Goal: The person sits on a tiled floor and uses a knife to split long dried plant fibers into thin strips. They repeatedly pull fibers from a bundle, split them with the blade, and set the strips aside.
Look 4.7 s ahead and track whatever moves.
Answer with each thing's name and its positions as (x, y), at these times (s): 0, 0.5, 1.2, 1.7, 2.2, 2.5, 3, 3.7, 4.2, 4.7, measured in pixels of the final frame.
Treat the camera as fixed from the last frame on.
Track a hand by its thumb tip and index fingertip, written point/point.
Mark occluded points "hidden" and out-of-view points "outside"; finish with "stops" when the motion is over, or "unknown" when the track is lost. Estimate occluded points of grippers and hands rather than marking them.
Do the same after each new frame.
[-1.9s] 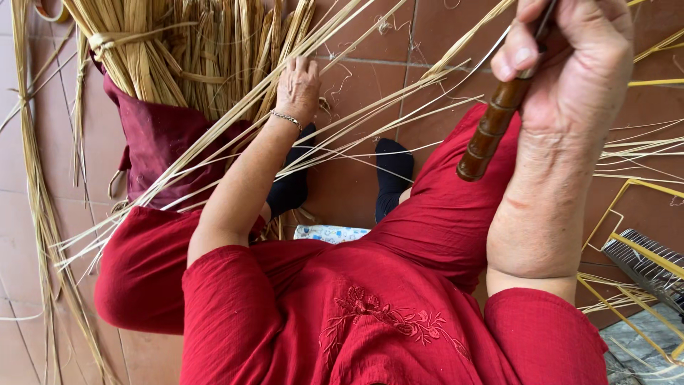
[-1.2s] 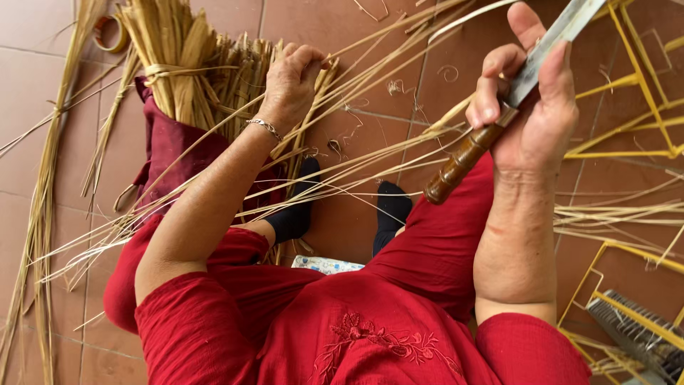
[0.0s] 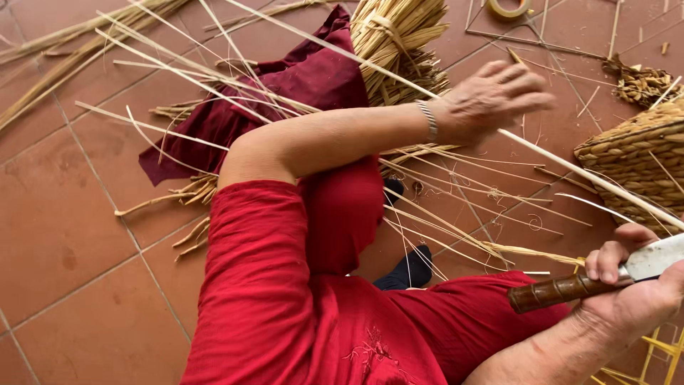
wooden-handled knife: (625, 273) (616, 253) (454, 192) (527, 222) (567, 256) (561, 263) (560, 265) (605, 288) (572, 271) (631, 291)
long pale fiber strip: (470, 115) (473, 113) (458, 117) (457, 73) (477, 107) (486, 107) (492, 105) (488, 110) (488, 129) (541, 182)
left hand: (507, 119)/(539, 107) (318, 117)/(314, 95) (683, 217)/outside (618, 98)/(637, 89) (552, 199)/(559, 192) (549, 211)/(561, 206) (544, 217)/(553, 212) (533, 192)/(537, 186) (536, 208)/(525, 199) (521, 184)/(522, 178)
right hand: outside/(632, 247) (681, 232)/(653, 208) (474, 155)/(458, 161) (556, 198)/(554, 157) (612, 256)/(571, 197) (598, 270)/(552, 218) (587, 273)/(553, 228) (654, 304)/(598, 230) (629, 292)/(550, 199) (678, 304)/(630, 222)

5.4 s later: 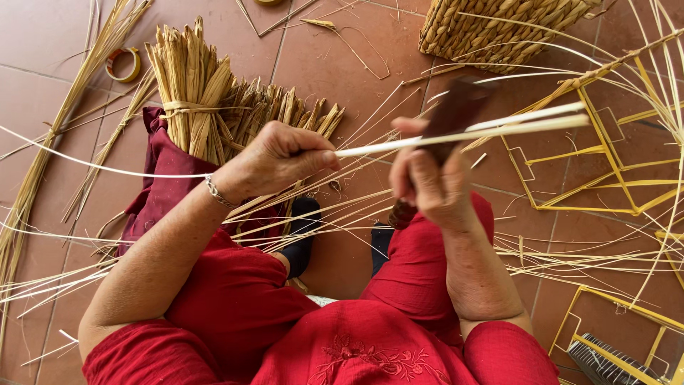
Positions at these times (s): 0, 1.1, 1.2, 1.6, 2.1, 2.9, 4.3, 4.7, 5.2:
wooden-handled knife: (433, 155) (385, 164) (376, 163) (451, 140) (377, 161) (374, 159) (415, 142) (381, 155) (384, 151)
long pale fiber strip: (337, 154) (361, 152) (362, 154) (374, 137) (379, 149) (376, 148) (401, 126) (410, 131) (420, 128)
left hand: (332, 162)/(337, 163) (350, 158)/(346, 154) (355, 158)/(354, 152) (322, 152)/(325, 149) (355, 157)/(358, 149) (355, 153)/(354, 148) (326, 142)/(327, 139) (341, 144)/(346, 140) (337, 145)/(336, 145)
right hand: (418, 152)/(401, 121) (370, 161)/(363, 136) (363, 162)/(357, 136) (438, 137)/(423, 110) (364, 163)/(356, 136) (361, 162)/(354, 131) (404, 137)/(391, 110) (371, 148)/(360, 123) (373, 145)/(362, 120)

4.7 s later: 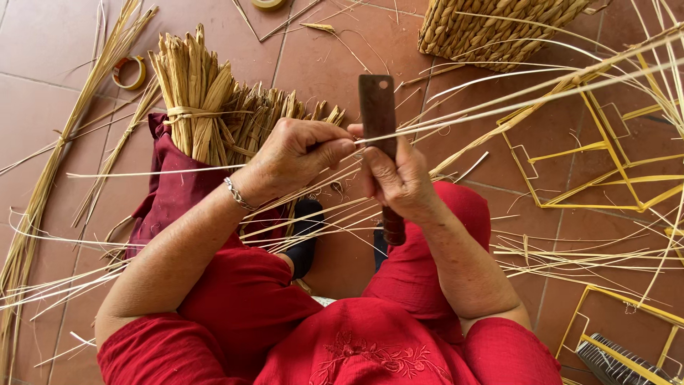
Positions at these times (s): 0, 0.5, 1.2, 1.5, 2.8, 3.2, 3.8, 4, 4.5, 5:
wooden-handled knife: (383, 154) (386, 150) (407, 134) (368, 148) (303, 182) (279, 187) (291, 181) (304, 169) (327, 167) (351, 154)
long pale fiber strip: (411, 129) (421, 126) (439, 103) (429, 109) (293, 119) (276, 123) (219, 222) (284, 87) (310, 84) (293, 121)
left hand: (343, 145)/(348, 140) (339, 146)/(338, 146) (322, 132)/(323, 135) (339, 141)/(337, 143) (354, 63)/(346, 56) unknown
right hand: (373, 147)/(361, 123) (375, 144)/(363, 120) (397, 124)/(382, 102) (357, 142)/(341, 126) (280, 159)/(271, 138) (262, 188)/(256, 160) (284, 186)/(274, 182) (304, 154)/(272, 162) (317, 146)/(311, 148) (345, 122)/(335, 108)

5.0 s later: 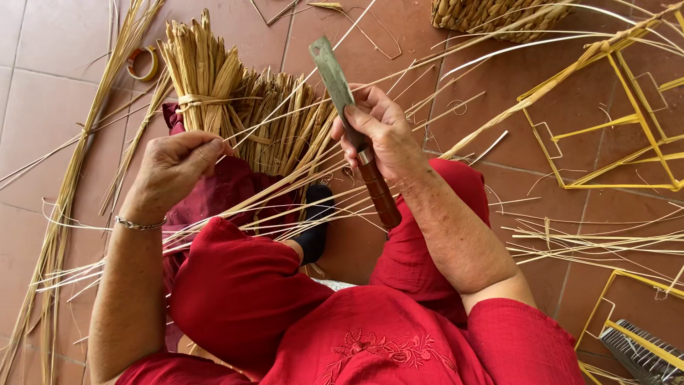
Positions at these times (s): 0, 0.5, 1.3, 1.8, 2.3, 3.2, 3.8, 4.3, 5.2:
wooden-handled knife: (358, 139) (353, 140) (392, 123) (398, 118) (377, 134) (419, 123) (376, 139) (429, 120) (388, 137)
long pale fiber strip: (299, 109) (351, 97) (341, 106) (343, 97) (336, 116) (339, 111) (328, 128) (307, 135) (327, 134)
left hand: (223, 146)/(232, 143) (309, 128)/(308, 124) (263, 151)/(262, 146) (249, 153)/(252, 134) (315, 132)/(313, 128) (253, 150)/(252, 145) (314, 137)/(310, 135) (271, 154)/(271, 153) (317, 143)/(314, 142)
right hand: (350, 107)/(340, 93) (343, 118)/(342, 107) (388, 94)/(388, 87) (394, 88)/(396, 83) (370, 107)/(373, 95) (421, 88)/(424, 81) (373, 116)/(375, 106) (427, 89)/(431, 82) (387, 110)/(391, 102)

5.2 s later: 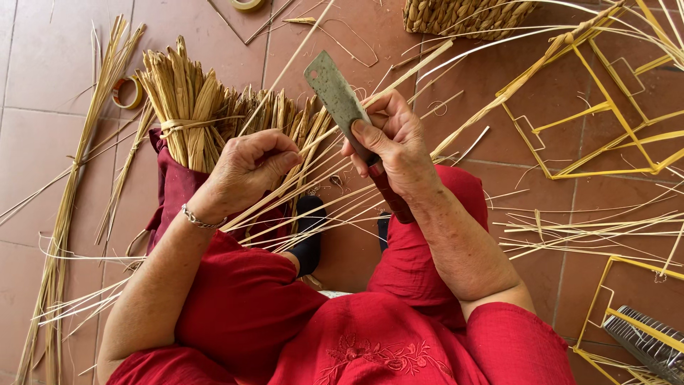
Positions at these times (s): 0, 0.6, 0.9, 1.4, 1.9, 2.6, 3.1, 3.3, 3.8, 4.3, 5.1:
wooden-handled knife: (363, 147) (456, 105) (362, 156) (362, 152) (398, 128) (387, 145) (390, 135) (382, 142) (365, 160) (351, 172) (351, 175)
long pale fiber strip: (305, 149) (262, 157) (278, 156) (296, 157) (292, 157) (272, 137) (263, 98) (245, 114) (229, 132) (221, 136) (218, 136)
left hand: (297, 158)/(294, 158) (255, 165)/(255, 164) (273, 163)/(271, 161) (292, 164)/(290, 162) (282, 166)/(280, 162) (266, 137)/(270, 144) (303, 127)/(300, 120) (309, 135)/(306, 129) (309, 134)/(307, 130) (306, 137)/(310, 138) (308, 142)/(306, 144)
right hand: (359, 121)/(363, 113) (466, 67)/(457, 58) (357, 131)/(354, 108) (356, 125)/(360, 118) (416, 83)/(415, 81) (391, 122)/(373, 65) (391, 97)/(367, 63) (386, 105)/(365, 65) (370, 114)/(329, 105) (357, 146)/(320, 124) (360, 150)/(319, 135)

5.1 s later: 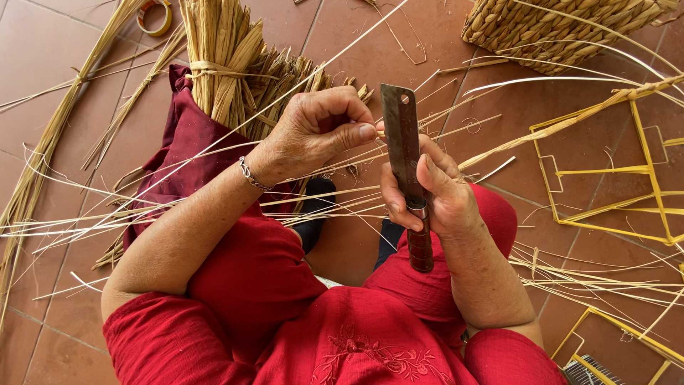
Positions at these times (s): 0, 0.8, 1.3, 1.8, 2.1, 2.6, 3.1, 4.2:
wooden-handled knife: (409, 180) (397, 179) (409, 171) (409, 174) (404, 174) (394, 174) (382, 168) (415, 150)
long pale fiber strip: (280, 101) (275, 100) (271, 102) (271, 104) (270, 103) (272, 102) (272, 101) (328, 121)
left hand: (370, 133)/(364, 134) (368, 140)/(356, 134) (363, 133)/(354, 127) (362, 136)/(348, 135) (359, 136)/(345, 133) (366, 135)/(353, 132) (374, 128)/(337, 135) (320, 124)/(319, 140)
right hand: (430, 158)/(384, 129) (418, 156)/(377, 135) (432, 150)/(384, 121) (434, 146)/(375, 129) (429, 147)/(374, 128) (414, 142)/(372, 127) (393, 130)/(368, 136) (430, 105)/(395, 107)

